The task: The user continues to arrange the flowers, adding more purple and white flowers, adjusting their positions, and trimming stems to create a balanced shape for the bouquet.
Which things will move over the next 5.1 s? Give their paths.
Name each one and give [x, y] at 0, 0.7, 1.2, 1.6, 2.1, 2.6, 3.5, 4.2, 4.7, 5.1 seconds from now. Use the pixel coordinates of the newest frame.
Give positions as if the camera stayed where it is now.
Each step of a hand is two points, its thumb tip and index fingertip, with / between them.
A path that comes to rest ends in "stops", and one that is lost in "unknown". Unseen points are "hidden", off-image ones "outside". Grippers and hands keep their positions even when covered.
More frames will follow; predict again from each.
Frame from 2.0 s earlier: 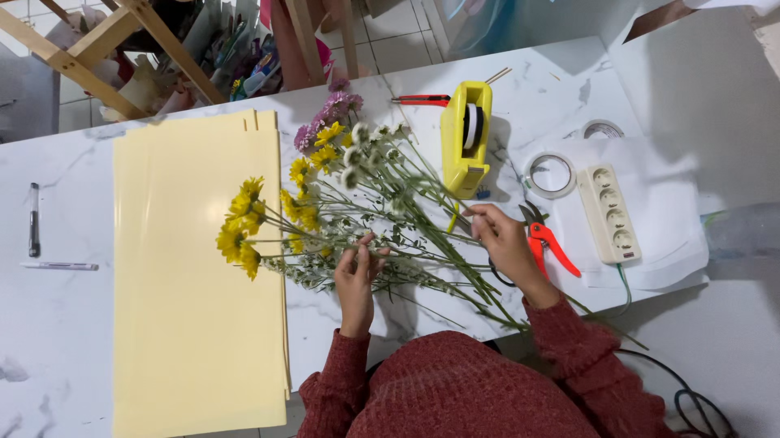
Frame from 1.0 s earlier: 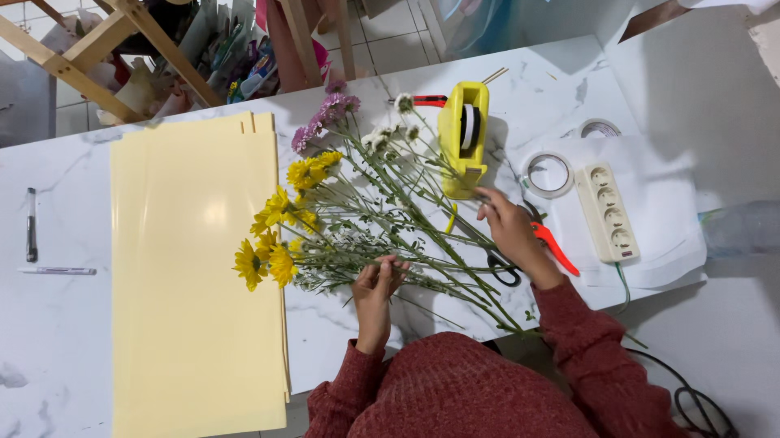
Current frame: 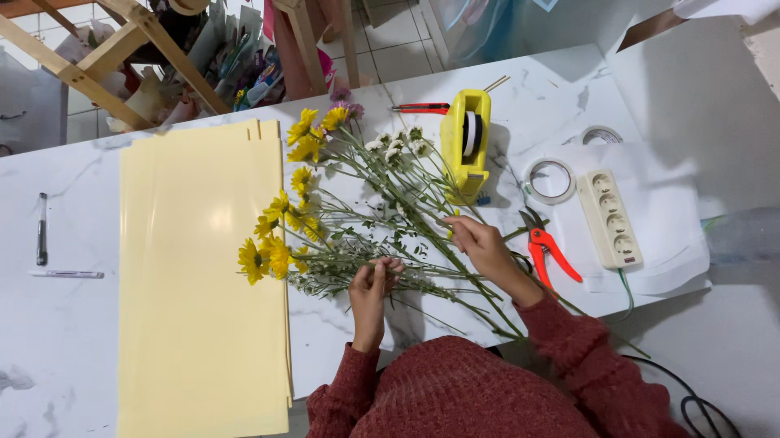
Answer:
mixed bouquet of yellow daisies and white filler: [335, 263] [344, 242] [346, 254] [346, 253] [347, 249] [348, 244] [348, 245] [348, 242] [346, 247] [344, 249]
yellow chrysanthemum stem: [380, 183] [377, 197] [374, 215] [372, 218] [375, 214] [371, 206] [372, 201] [379, 186] [376, 189] [376, 192]
left hand: [381, 262]/[391, 258] [386, 237]/[394, 238] [389, 242]/[401, 239] [398, 238]/[411, 232] [391, 241]/[405, 228] [386, 235]/[400, 223] [402, 249]/[408, 246] [411, 246]/[406, 220] [414, 248]/[399, 218] [405, 242]/[408, 232]
right hand: [457, 224]/[443, 221] [460, 247]/[450, 238] [448, 258]/[436, 251] [443, 259]/[433, 253] [441, 261]/[433, 256] [431, 285]/[423, 279] [432, 257]/[426, 248] [435, 249]/[429, 246] [436, 245]/[430, 245] [434, 250]/[431, 252]

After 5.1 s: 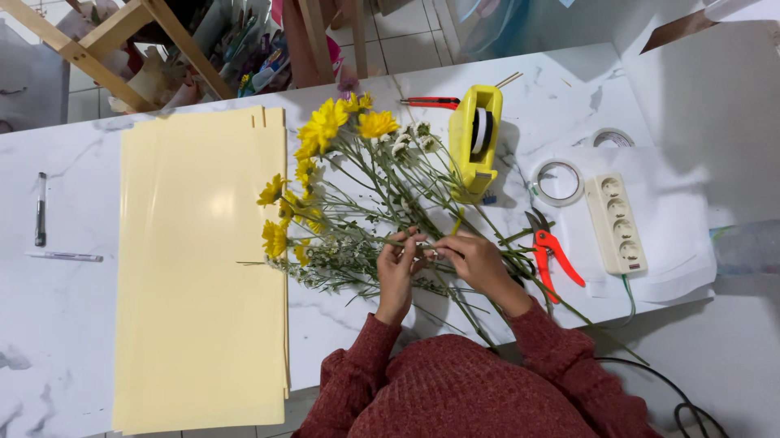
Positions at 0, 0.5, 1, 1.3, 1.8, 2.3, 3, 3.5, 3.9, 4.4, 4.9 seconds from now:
mixed bouquet of yellow daisies and white filler: [349, 243] [346, 246] [353, 252] [352, 252] [340, 275] [336, 277] stops
yellow chrysanthemum stem: [385, 189] [382, 188] [391, 199] [391, 200] [379, 208] [373, 213] [365, 228] [366, 218] [360, 222] stops
left hand: [411, 239]/[414, 229] [412, 237]/[410, 222] [416, 243]/[424, 234] [415, 245]/[422, 235] [398, 260]/[405, 250] [387, 265]/[392, 253] [382, 267]/[387, 258] stops
right hand: [440, 249]/[436, 250] [438, 248]/[434, 251] [445, 255]/[441, 255] [446, 255]/[441, 256] [441, 234]/[435, 235] [430, 219]/[433, 214] [416, 262]/[412, 255] [437, 223]/[438, 215] [426, 260]/[412, 250] [438, 223]/[428, 212] [424, 222]/[420, 204]

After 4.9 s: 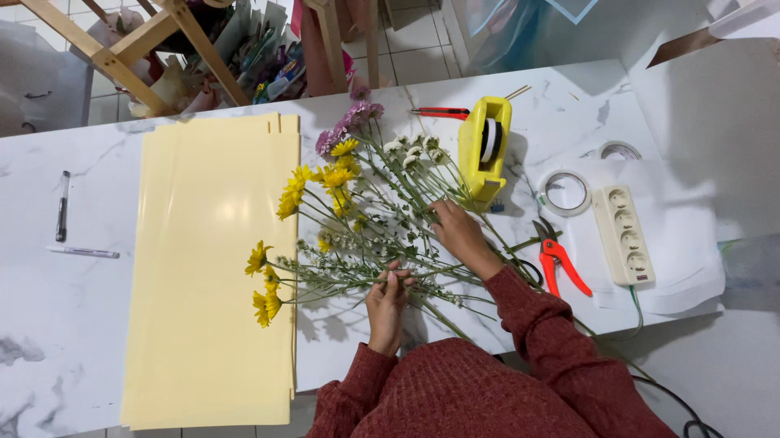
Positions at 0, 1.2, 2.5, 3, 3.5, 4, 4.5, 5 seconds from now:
purple chrysanthemum stem with several blooms: [417, 201] [401, 182] [427, 147] [495, 225] [494, 226] stops
long stem with single purple bloom: hidden hidden [407, 200] [407, 200] [407, 200] [409, 208] [409, 214] [403, 220]
right hand: [433, 228]/[430, 210] [429, 206]/[421, 192] [448, 173]/[437, 160] [537, 249]/[529, 241] [504, 232]/[499, 222] [422, 225]/[419, 214] [414, 240]/[411, 232] [410, 239]/[407, 220]

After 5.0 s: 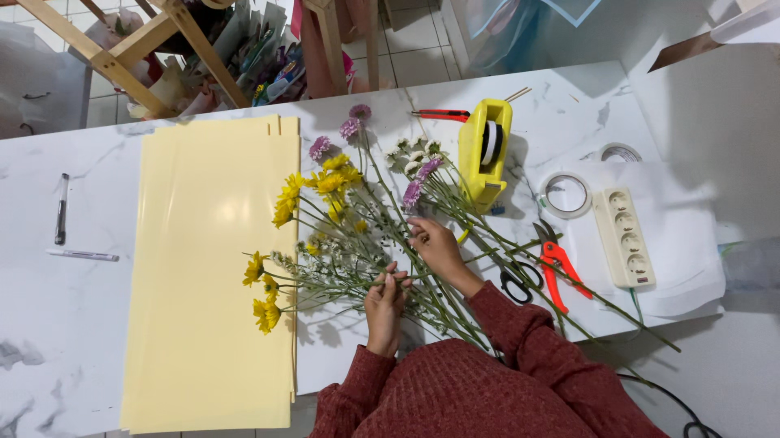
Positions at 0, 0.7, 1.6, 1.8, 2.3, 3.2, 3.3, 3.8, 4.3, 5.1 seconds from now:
mixed bouquet of yellow daisies and white filler: [339, 288] [343, 286] [344, 284] [343, 282] [341, 268] [342, 275] stops
long stem with single purple bloom: [403, 223] [403, 197] [437, 142] [430, 179] [431, 256] [426, 262] [426, 263] [425, 264] [425, 259] [431, 265]
left hand: [388, 276]/[394, 263] [394, 274]/[399, 262] [393, 274]/[398, 263] [392, 271]/[397, 260] [390, 255]/[397, 247] [388, 264]/[386, 246] [389, 264]/[389, 248] [388, 262]/[398, 254] [395, 260]/[398, 250] [397, 265]/[396, 251]
right hand: [411, 241]/[408, 222] [406, 211]/[407, 197] [443, 155]/[443, 142] [437, 183]/[434, 176] [452, 260]/[448, 258] [435, 261]/[433, 261] [435, 264]/[434, 265] [434, 266]/[432, 266] [440, 258]/[437, 258] [425, 267]/[420, 269]

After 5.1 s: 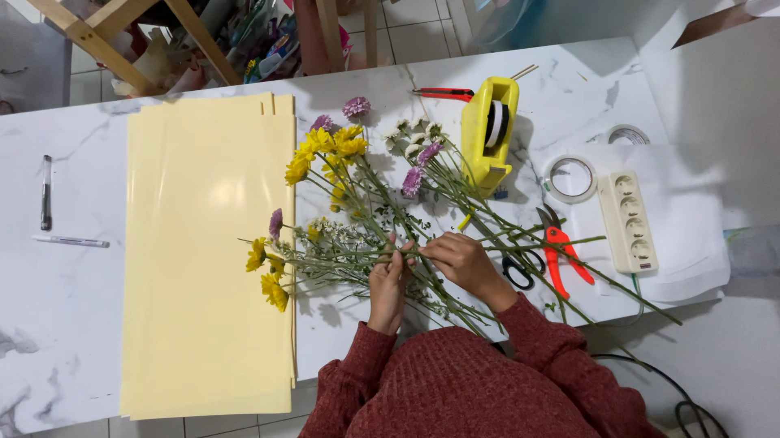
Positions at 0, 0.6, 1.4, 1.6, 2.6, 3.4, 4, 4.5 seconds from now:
right hand: [426, 254]/[421, 256] [426, 256]/[424, 260] [420, 218]/[419, 218] [417, 215]/[417, 213] [437, 222]/[434, 222] [476, 214]/[476, 209] [499, 230]/[498, 225] [491, 238]/[486, 230]

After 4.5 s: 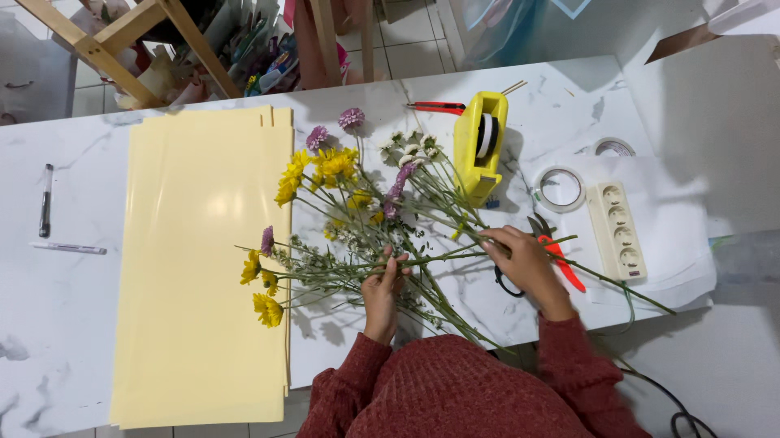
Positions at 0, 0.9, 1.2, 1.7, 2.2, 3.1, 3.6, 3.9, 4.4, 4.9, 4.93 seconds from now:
yellow chrysanthemum stem: [368, 219] [370, 232] [368, 233] [388, 183] [368, 212] [297, 165] [313, 205] [319, 209] [315, 209] [337, 224] [336, 227]
long stem with single purple bloom: [420, 260] [422, 255] [419, 256] [420, 254] [414, 256] [436, 262] [436, 263] [431, 260] [427, 261] hidden hidden
left hand: [392, 261]/[390, 248] [394, 250]/[398, 245] [394, 253]/[402, 251] [394, 255]/[393, 243] [387, 258]/[382, 245] [410, 252]/[416, 260] [409, 255]/[414, 267] [404, 252]/[407, 265] [405, 254]/[412, 259] [386, 255]/[395, 273] [386, 255]/[395, 273]
right hand: [484, 244]/[479, 236] [486, 256]/[478, 247] [451, 256]/[445, 251] [457, 217]/[446, 209] [446, 233]/[440, 233] [346, 207]/[338, 205] [363, 237]/[359, 237] [372, 239]/[370, 238] [358, 235]/[351, 227] [388, 244]/[396, 248] [388, 245]/[395, 249]

